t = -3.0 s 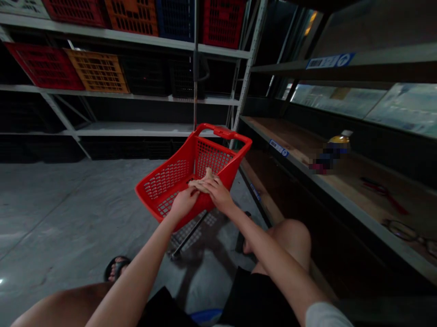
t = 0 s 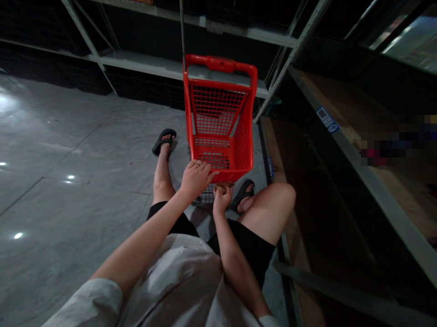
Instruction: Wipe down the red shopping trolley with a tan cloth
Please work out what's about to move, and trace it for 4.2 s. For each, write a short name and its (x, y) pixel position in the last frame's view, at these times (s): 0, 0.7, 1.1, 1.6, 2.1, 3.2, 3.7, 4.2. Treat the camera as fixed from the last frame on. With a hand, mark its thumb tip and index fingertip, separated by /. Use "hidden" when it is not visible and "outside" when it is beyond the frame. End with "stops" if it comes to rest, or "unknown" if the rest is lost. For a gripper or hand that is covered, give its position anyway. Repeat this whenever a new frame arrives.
red shopping trolley: (218, 132) (218, 126) (217, 129) (214, 127) (214, 128) (212, 130) (211, 130) (204, 133)
tan cloth: hidden (221, 182) (212, 190) (187, 174) (197, 186) (201, 180) (202, 182) (198, 179)
left hand: (216, 172)/(210, 172) (216, 172)/(211, 172) (214, 176)/(216, 167) (187, 180)/(191, 167) (197, 187)/(203, 182) (203, 179)/(202, 176) (204, 174)/(202, 175) (199, 174)/(198, 174)

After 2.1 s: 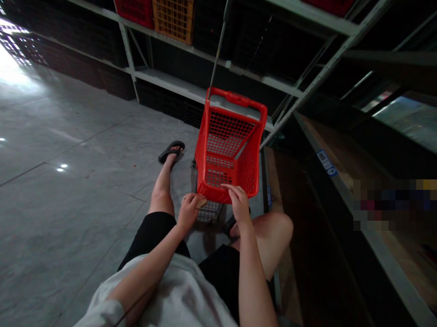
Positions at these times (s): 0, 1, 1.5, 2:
red shopping trolley: (229, 151) (227, 152) (226, 152) (220, 154)
left hand: (200, 202)/(206, 198) (207, 195)/(207, 192) (209, 191)/(207, 191) (204, 189)/(203, 190)
right hand: (230, 188)/(221, 185) (223, 171)/(217, 166) (225, 175)/(218, 170) (226, 179)/(218, 176)

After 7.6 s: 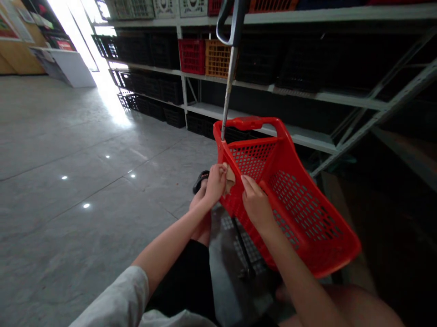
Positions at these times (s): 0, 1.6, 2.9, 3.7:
red shopping trolley: (277, 198) (273, 158) (279, 166) (273, 166)
tan cloth: hidden hidden (255, 153) (261, 162)
right hand: (248, 191)/(239, 175) (266, 171)/(267, 156) (270, 167)/(269, 157) (290, 177)/(285, 178)

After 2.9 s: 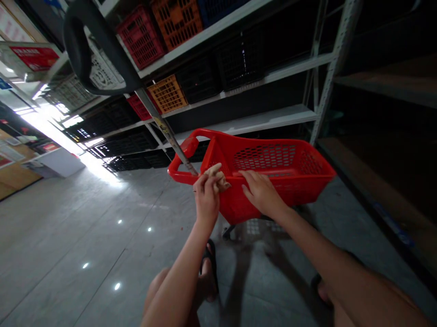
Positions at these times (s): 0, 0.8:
tan cloth: (218, 179) (234, 182)
left hand: (213, 184)/(215, 175) (231, 180)/(233, 175)
right hand: (245, 183)/(239, 172) (276, 179)/(272, 181)

